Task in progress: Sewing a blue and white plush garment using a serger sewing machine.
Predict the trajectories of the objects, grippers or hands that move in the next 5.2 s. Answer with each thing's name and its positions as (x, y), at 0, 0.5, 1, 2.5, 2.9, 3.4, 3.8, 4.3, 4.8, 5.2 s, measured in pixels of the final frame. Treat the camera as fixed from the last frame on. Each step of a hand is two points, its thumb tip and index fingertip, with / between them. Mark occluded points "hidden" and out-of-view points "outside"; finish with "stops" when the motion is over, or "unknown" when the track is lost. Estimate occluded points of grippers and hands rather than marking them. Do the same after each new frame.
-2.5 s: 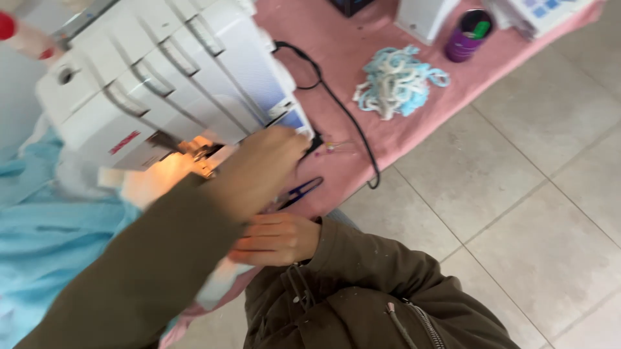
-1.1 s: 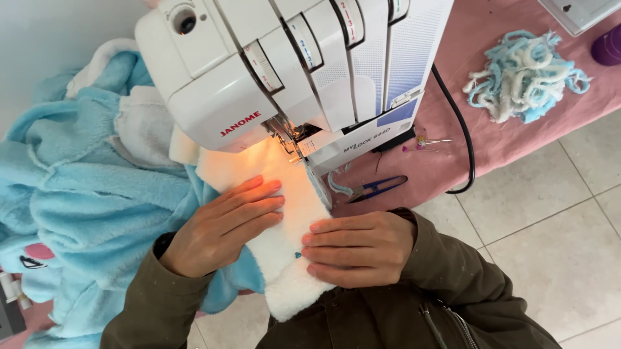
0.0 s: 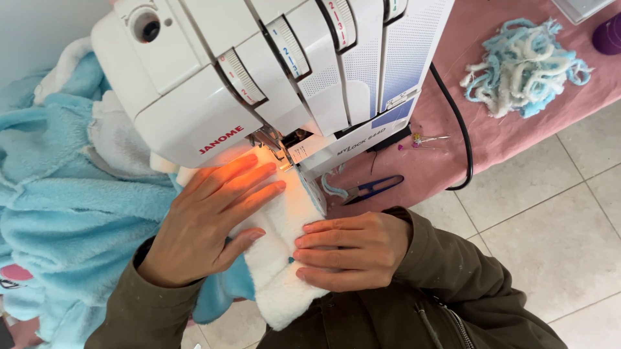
blue and white plush garment: (126, 208) (132, 199) (132, 197) (131, 209) (127, 210) (128, 212) (98, 213) (132, 208) (28, 238) (109, 219)
left hand: (261, 236)/(280, 185) (262, 224)/(275, 177) (259, 215)/(271, 172) (243, 195)/(239, 182) (237, 192)/(234, 175) (230, 191)/(229, 170) (209, 203)/(214, 177) (132, 263)/(101, 232) outside (143, 285)/(24, 238)
right hand: (317, 273)/(304, 264) (315, 270)/(304, 258) (312, 262)/(300, 250) (315, 247)/(313, 240) (317, 241)/(305, 231) (315, 235)/(300, 223) (313, 229)/(298, 228) (290, 261)/(276, 231) (302, 255)/(274, 209) (272, 290)/(251, 221)

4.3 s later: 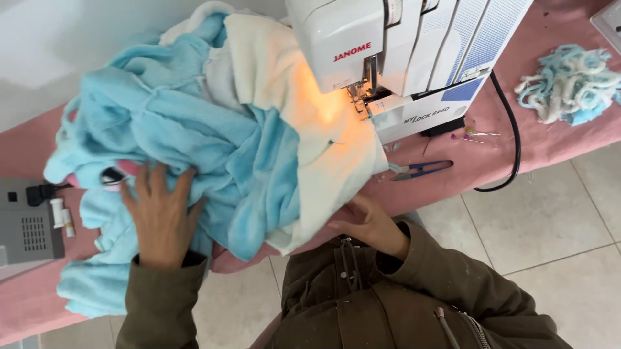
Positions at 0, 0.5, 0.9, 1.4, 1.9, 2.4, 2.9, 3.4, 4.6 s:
blue and white plush garment: (213, 150) (176, 123) (201, 149) (112, 84) (203, 178) (226, 192) (229, 184) (236, 186) (234, 148)
blue-headed sewing pin: (333, 142) (333, 142) (333, 142) (333, 142) (333, 142) (333, 142) (333, 142) (333, 142) (322, 156)
left hand: (194, 204)/(182, 167) (15, 90)/outside (203, 222)/(135, 150) outside outside (229, 192)/(270, 157) (191, 169)/(209, 138) (247, 126)/(275, 89) (302, 172)/(309, 155)
right hand: (334, 224)/(325, 196) (367, 190)/(343, 158) (319, 241)/(312, 176) (294, 115)/(274, 84) (363, 261)/(340, 241) (377, 228)/(361, 224) (374, 224)/(350, 214) (356, 224)/(345, 217) (373, 224)/(367, 216)

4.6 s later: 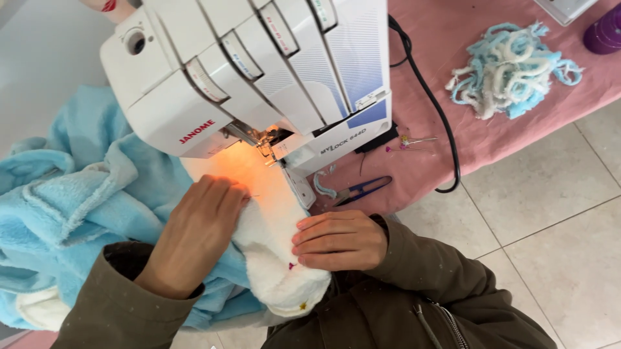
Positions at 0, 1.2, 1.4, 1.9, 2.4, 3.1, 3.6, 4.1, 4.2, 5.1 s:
blue and white plush garment: (146, 213) (131, 218) (125, 214) (134, 205) (139, 206) (140, 195) (146, 189) (147, 190) stops
left hand: (238, 214)/(241, 195) (222, 233)/(263, 194) (223, 229)/(261, 197) (247, 208)/(259, 186) (252, 211)/(275, 184) (253, 208)/(256, 161) (248, 201)/(261, 166) (244, 201)/(256, 159) (245, 199)/(257, 157) (240, 191)/(249, 156)
right hand: (311, 262)/(302, 256) (318, 268)/(305, 262) (317, 268)/(306, 259) (305, 269)/(300, 264) (307, 265)/(303, 259) (305, 259)/(300, 250) (306, 253)/(301, 246) (308, 253)/(303, 244) (309, 253)/(303, 243) (303, 244)/(296, 234)

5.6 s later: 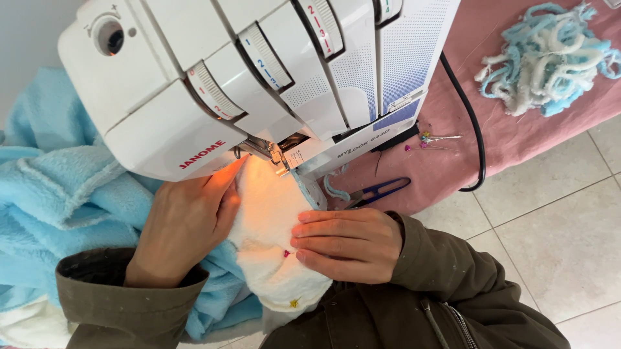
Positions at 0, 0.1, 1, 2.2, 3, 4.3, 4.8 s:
blue and white plush garment: (116, 213) (116, 214) (110, 200) (94, 196) (95, 194) (78, 206) (115, 155)
left hand: (232, 192)/(240, 160) (232, 192)/(239, 162) (224, 167)/(220, 163) (212, 147)/(211, 118) (210, 138)/(207, 103) unknown
right hand: (314, 257)/(304, 250) (312, 257)/(303, 247) (310, 246)/(298, 239) (309, 217)/(292, 209) (305, 216)/(284, 200) (346, 217)/(309, 185) (323, 271)/(304, 223)

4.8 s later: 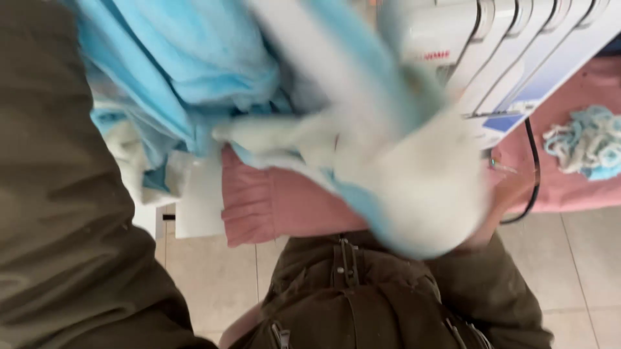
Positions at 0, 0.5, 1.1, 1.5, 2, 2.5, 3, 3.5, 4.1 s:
blue and white plush garment: (272, 97) (267, 129) (306, 133) (299, 133) (304, 130) (300, 125) (312, 118) (312, 120) (294, 119)
right hand: (390, 249)/(376, 211) (379, 274)/(369, 242) (426, 280)/(391, 221) (405, 236)/(400, 217) (420, 190)/(423, 180) (423, 207)/(421, 196) (427, 209)/(420, 198) (425, 210)/(419, 199) (395, 223)/(395, 202)

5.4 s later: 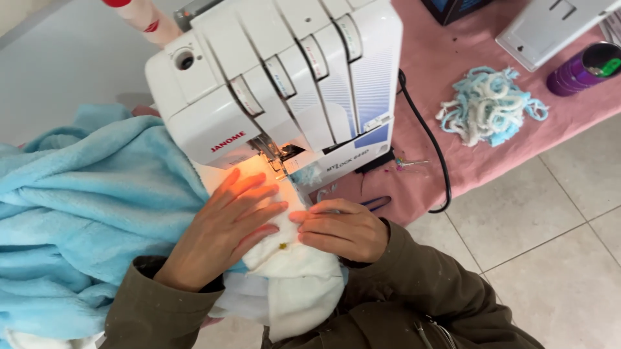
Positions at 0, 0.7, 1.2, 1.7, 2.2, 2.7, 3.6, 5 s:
blue and white plush garment: (136, 218) (135, 202) (142, 201) (147, 199) (145, 202) (145, 208) (142, 220) (128, 251)
left hand: (275, 233)/(282, 205) (267, 229)/(281, 200) (262, 221)/(274, 190) (261, 211)/(271, 184) (257, 206)/(265, 179) (255, 200)/(262, 176) (224, 255)/(217, 221) (274, 302)/(248, 295)
right hand: (317, 241)/(304, 233) (312, 232)/(302, 220) (311, 228)/(301, 217) (309, 225)/(298, 212) (312, 223)/(297, 211) (312, 221)/(293, 203) (325, 282)/(313, 254) (306, 324)/(277, 273)

